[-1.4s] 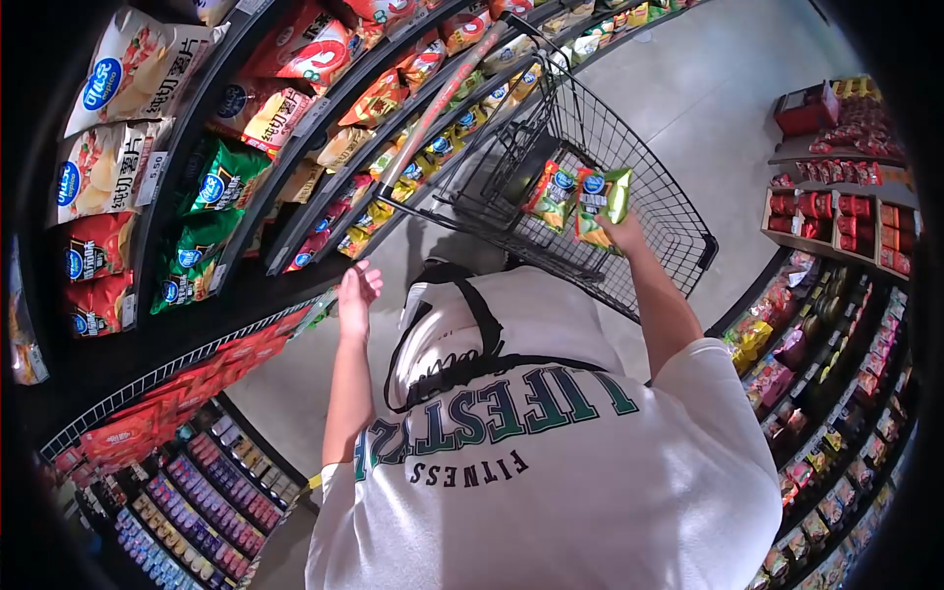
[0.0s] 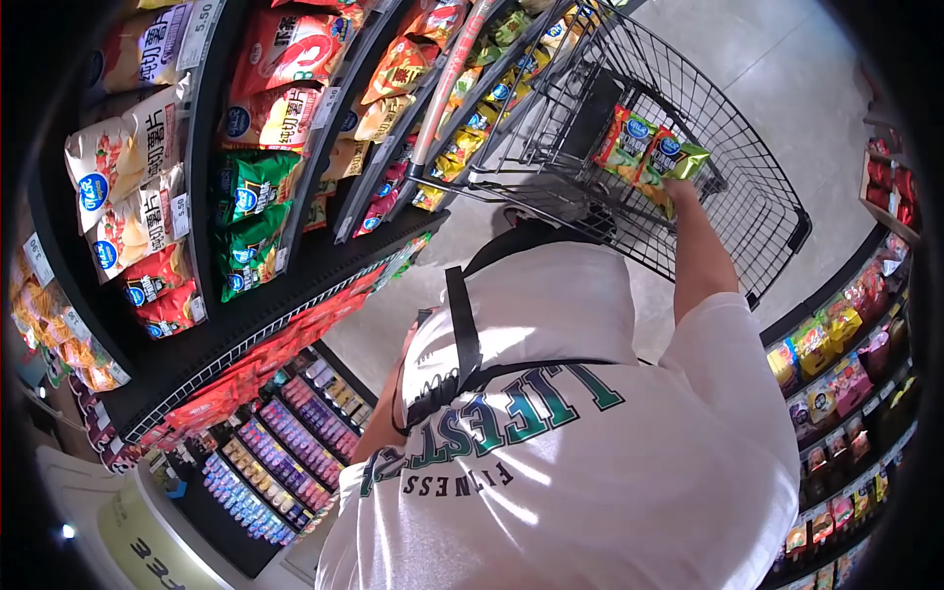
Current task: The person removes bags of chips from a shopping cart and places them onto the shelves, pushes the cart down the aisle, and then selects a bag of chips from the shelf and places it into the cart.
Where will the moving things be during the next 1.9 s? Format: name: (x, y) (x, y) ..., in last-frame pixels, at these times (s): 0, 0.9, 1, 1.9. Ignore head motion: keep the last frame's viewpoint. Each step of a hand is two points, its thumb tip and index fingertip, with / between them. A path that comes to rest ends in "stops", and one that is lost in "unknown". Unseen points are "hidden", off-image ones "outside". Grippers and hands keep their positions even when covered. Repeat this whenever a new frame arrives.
left hand: (429, 324)/(437, 322) (449, 280)/(452, 279) (447, 273)/(453, 273) (370, 95)/(373, 101)
right hand: (659, 179)/(670, 179) (653, 185)/(664, 176) (651, 188)/(661, 182) (628, 236)/(640, 231)

